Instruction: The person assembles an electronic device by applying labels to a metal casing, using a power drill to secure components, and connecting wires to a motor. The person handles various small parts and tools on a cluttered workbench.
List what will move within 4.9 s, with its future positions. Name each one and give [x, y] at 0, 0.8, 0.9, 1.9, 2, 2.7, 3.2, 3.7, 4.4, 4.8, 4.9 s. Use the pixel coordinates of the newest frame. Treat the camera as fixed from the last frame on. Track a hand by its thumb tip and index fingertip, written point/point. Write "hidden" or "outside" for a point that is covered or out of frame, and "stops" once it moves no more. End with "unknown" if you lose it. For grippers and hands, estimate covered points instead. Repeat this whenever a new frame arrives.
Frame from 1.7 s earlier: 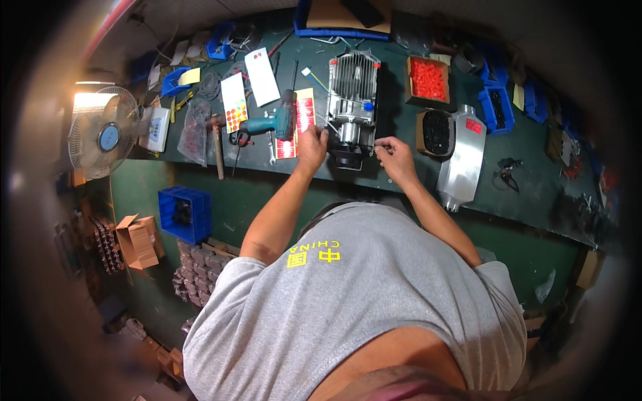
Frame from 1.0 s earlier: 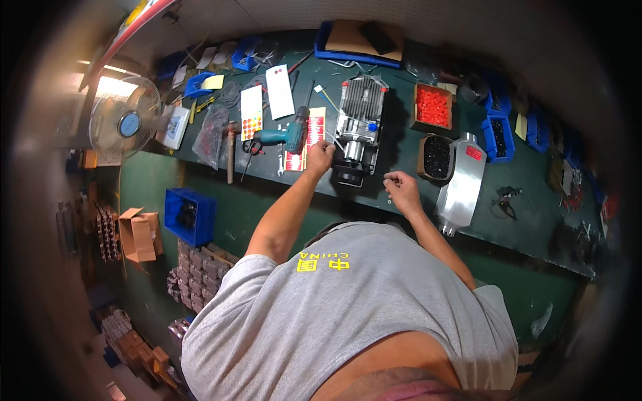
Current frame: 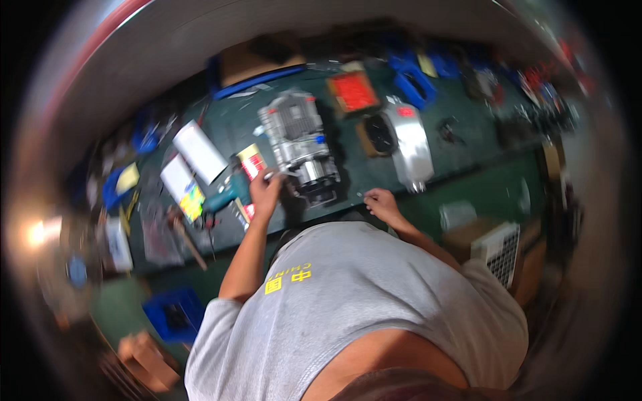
black control module with wire harness: [449, 131] [449, 131] [449, 131] [383, 175] [373, 187] [325, 222] [319, 198] [315, 186] [296, 165] stops
yellow-green motor lead with white plug: [263, 133] [263, 133] [263, 133] [263, 133] [263, 133] [263, 133] [278, 132] [265, 127] [301, 144] [304, 147] [305, 148]
left hand: [280, 174]/[278, 171] [296, 169]/[288, 154] [310, 169]/[302, 151] [407, 199]/[404, 160] [392, 214]/[386, 180] [335, 245]/[322, 219] [331, 214]/[319, 184] [325, 205]/[317, 174] [300, 179]/[293, 146] [304, 178]/[296, 145] [305, 178]/[297, 145]
right hand: [366, 199]/[365, 198] [411, 225]/[413, 224] [436, 190]/[441, 186] [419, 171]/[413, 168] [402, 181]/[396, 179] [329, 176]/[322, 168] [278, 143]/[274, 134] [270, 139]/[269, 124] [308, 141]/[307, 146] [310, 146]/[311, 153] [310, 147]/[312, 154]

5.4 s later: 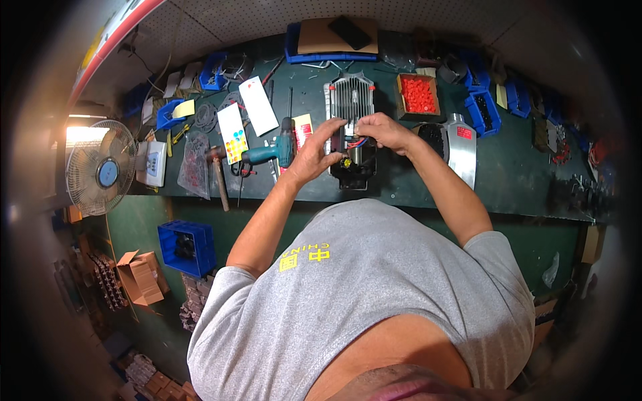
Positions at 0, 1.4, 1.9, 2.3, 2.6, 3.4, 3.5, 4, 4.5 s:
black control module with wire harness: [342, 142] [388, 150] [403, 154] [395, 148] [402, 153] [394, 154] stops
clear plastic bag with red print: [195, 165] [195, 165] [195, 165] [195, 165] [195, 165] [188, 171] [188, 168] [194, 162] [208, 161]
yellow-green motor lead with white plug: [351, 128] [374, 152] [381, 146] [382, 148] [384, 150] hidden hidden hidden hidden
left hand: [344, 159]/[346, 122] [343, 145]/[336, 129] [330, 161]/[327, 150] [323, 184]/[320, 175] [313, 192]/[309, 185] [200, 147]/[197, 144] [194, 140]/[191, 139] [185, 135]/[187, 132] [186, 135]/[189, 135]
right hand: [355, 130]/[356, 138] [398, 134]/[390, 137] [410, 140]/[404, 139] [404, 130]/[397, 132] [410, 132]/[403, 132] [428, 181]/[424, 183] [425, 193]/[422, 195] [400, 215]/[398, 217] [379, 208]/[378, 208]

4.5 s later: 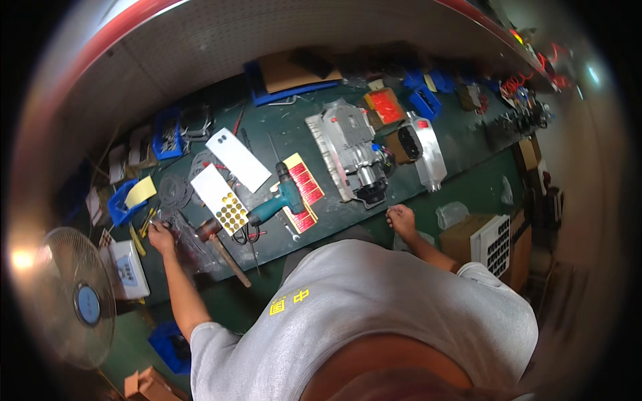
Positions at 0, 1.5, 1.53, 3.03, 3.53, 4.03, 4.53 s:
clear plastic bag with red print: [189, 246] [171, 251] stops
left hand: [152, 224]/[154, 223] [152, 232]/[158, 230] [152, 232]/[158, 230] [171, 224]/[177, 222] [190, 207]/[186, 208] [167, 214]/[173, 217] [178, 226]/[186, 232]
right hand: [388, 210]/[387, 211] [387, 220]/[386, 221] [387, 219]/[386, 220] [373, 214]/[373, 215] stops

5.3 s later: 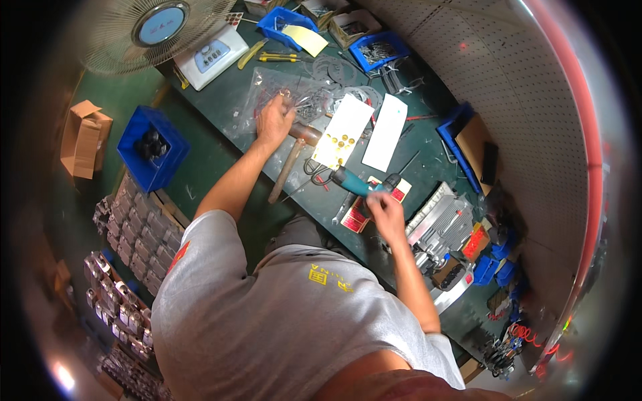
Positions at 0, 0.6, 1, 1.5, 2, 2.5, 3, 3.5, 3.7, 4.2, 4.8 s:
bunch of grey metal clips: [309, 104] [302, 112] [298, 112] [295, 109] [296, 110] [292, 108] [298, 112] [296, 106] [298, 106] [301, 112] [300, 115]
left hand: [295, 111]/[288, 103] [289, 115]/[287, 105] [286, 115]/[289, 109] [289, 119]/[285, 108] [288, 121]/[285, 109] [298, 115]/[283, 109] [287, 123]/[284, 117] [288, 118]/[284, 112] [286, 111]/[282, 105] [282, 115]/[284, 109] [295, 113]/[289, 112]
right hand: [371, 201]/[369, 201] [303, 100]/[308, 102] [307, 110]/[311, 112] [307, 91]/[304, 97] [307, 94]/[304, 98] [300, 108]/[298, 105] [310, 95]/[310, 95] [302, 118]/[303, 116] [301, 113]/[303, 113] [309, 97]/[312, 99] [309, 103]/[309, 97]

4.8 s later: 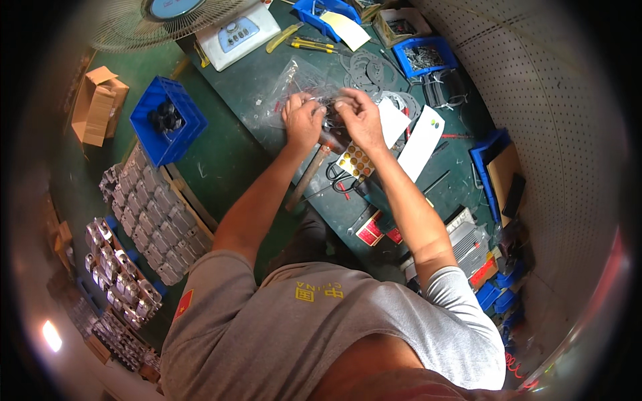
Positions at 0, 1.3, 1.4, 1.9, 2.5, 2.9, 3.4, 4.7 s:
clear plastic bag with red print: [296, 96] [295, 92] [294, 92] [293, 94] [315, 113] [319, 106] [273, 91] [260, 79]
bunch of grey metal clips: [330, 114] [323, 115] [321, 115] [320, 118] [345, 123] [343, 118] [335, 98] [350, 111]
left hand: [324, 111]/[318, 108] [309, 125]/[302, 104] [309, 126]/[302, 104] [310, 123]/[301, 105] [286, 97]/[272, 87] [298, 89]/[293, 93] [220, 78]/[224, 80] [333, 81]/[323, 77]
right hand: [343, 104]/[343, 96] [335, 106]/[336, 109] [335, 104]/[338, 106] [330, 123]/[334, 114] [364, 89]/[366, 94] [355, 96]/[359, 97] [389, 113]/[383, 114] [369, 125]/[370, 128]

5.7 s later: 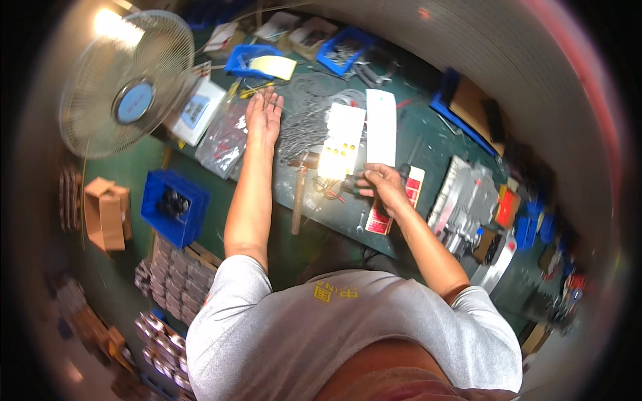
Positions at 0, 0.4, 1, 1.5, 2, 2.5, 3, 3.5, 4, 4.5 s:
small metal clip: [269, 103] [434, 234] [464, 354] [481, 348] hidden hidden hidden [516, 313] [539, 297] [514, 288]
sensor wire with white plug: hidden hidden hidden hidden hidden [559, 261] [575, 258] [575, 271] [534, 304] [504, 303]
sensor wire with red plug: hidden hidden hidden hidden hidden hidden hidden [564, 283] [524, 325] hidden
left hand: [257, 94]/[261, 89] [435, 240]/[434, 242] [464, 358]/[462, 357] [488, 324]/[491, 321] [526, 295]/[527, 291] [558, 264]/[560, 258] [575, 257]/[573, 258] [573, 272]/[573, 271] [531, 313]/[530, 311] [504, 310]/[499, 309]
right hand: [366, 172]/[362, 167] [438, 241]/[435, 230] [467, 356]/[467, 347] [485, 350]/[483, 344] [443, 342]/[438, 344] [472, 340]/[468, 340] [484, 338]/[481, 339] [513, 316]/[510, 318] [538, 296]/[535, 294] [508, 296]/[505, 292]

